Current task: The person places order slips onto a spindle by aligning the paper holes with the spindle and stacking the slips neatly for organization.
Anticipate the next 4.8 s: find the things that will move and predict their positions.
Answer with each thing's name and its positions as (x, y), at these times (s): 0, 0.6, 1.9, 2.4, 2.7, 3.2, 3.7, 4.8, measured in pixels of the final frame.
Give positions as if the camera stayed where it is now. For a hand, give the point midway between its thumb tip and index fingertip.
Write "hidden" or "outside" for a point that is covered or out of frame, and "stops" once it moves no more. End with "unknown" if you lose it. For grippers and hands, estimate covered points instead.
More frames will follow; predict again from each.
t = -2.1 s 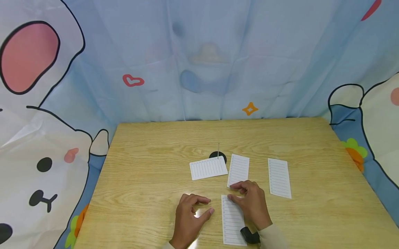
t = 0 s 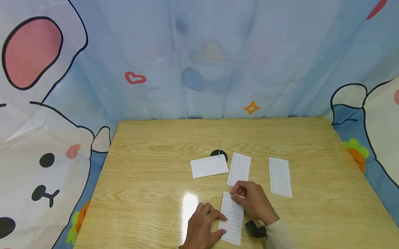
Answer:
white lined order slip: (231, 218) (230, 209) (222, 192) (219, 185) (216, 178) (213, 168) (211, 159) (210, 147)
left hand: (236, 223) (233, 216) (215, 194) (211, 184) (208, 176) (205, 168) (204, 159) (204, 147)
right hand: (242, 193) (247, 185) (246, 180) (245, 175) (245, 169) (242, 159) (240, 148) (235, 139)

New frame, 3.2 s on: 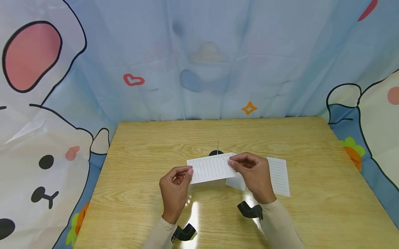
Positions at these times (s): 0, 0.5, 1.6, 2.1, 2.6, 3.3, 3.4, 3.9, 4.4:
white lined order slip: (211, 168) (209, 159) (208, 147) (206, 149) (207, 151) (207, 154) (207, 155) (207, 158) (207, 161)
left hand: (204, 167) (202, 159) (202, 147) (201, 149) (201, 151) (201, 154) (201, 154) (202, 157) (203, 161)
right hand: (240, 158) (237, 148) (233, 139) (231, 140) (231, 141) (231, 145) (231, 146) (231, 148) (230, 151)

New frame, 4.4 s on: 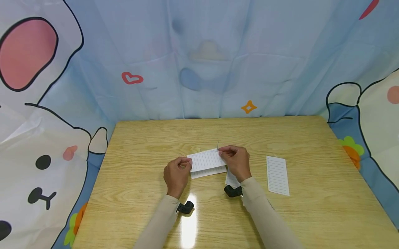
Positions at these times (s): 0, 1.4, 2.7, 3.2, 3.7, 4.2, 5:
white lined order slip: (231, 178) (231, 178) (231, 178) (238, 169) (239, 170) (239, 169) (235, 165)
left hand: (202, 160) (203, 165) (228, 173) (240, 181) (240, 182) (241, 181) (233, 173)
right hand: (230, 150) (229, 156) (249, 150) (252, 155) (253, 156) (257, 154) (256, 154)

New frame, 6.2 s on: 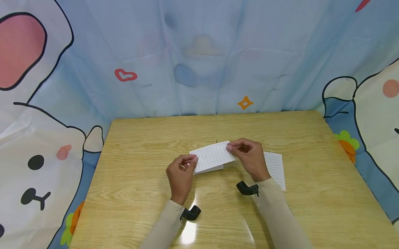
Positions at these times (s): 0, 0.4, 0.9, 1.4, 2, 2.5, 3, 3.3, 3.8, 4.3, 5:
white lined order slip: (213, 157) (210, 154) (206, 152) (205, 152) (205, 152) (205, 154) (204, 158) (203, 159) stops
left hand: (208, 155) (205, 154) (202, 152) (201, 151) (201, 151) (201, 153) (200, 156) (200, 157) (200, 160) stops
right hand: (238, 146) (234, 142) (231, 137) (230, 137) (230, 138) (229, 140) (227, 144) (227, 146) (226, 150) stops

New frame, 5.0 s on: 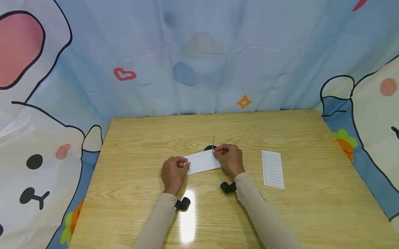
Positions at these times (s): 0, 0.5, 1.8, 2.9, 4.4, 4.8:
white lined order slip: (272, 169) (272, 169) (271, 169) (268, 171) (242, 174) (237, 172)
left hand: (200, 161) (214, 163) (242, 181) (249, 188) (238, 180) (233, 178)
right hand: (225, 151) (232, 150) (273, 151) (281, 154) (264, 158) (260, 157)

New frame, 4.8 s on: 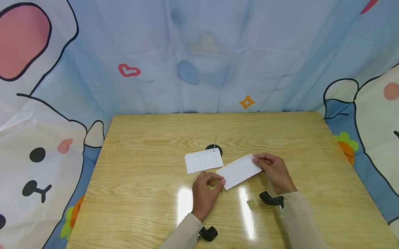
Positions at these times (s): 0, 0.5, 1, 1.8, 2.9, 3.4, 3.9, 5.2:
white lined order slip: (239, 172) (230, 167) (220, 158) (211, 151) (205, 147) (205, 148) (204, 151) (204, 160)
left hand: (235, 177) (225, 170) (214, 161) (205, 154) (200, 148) (199, 149) (199, 152) (200, 160)
right hand: (262, 158) (254, 156) (247, 149) (237, 140) (230, 135) (229, 136) (228, 139) (227, 149)

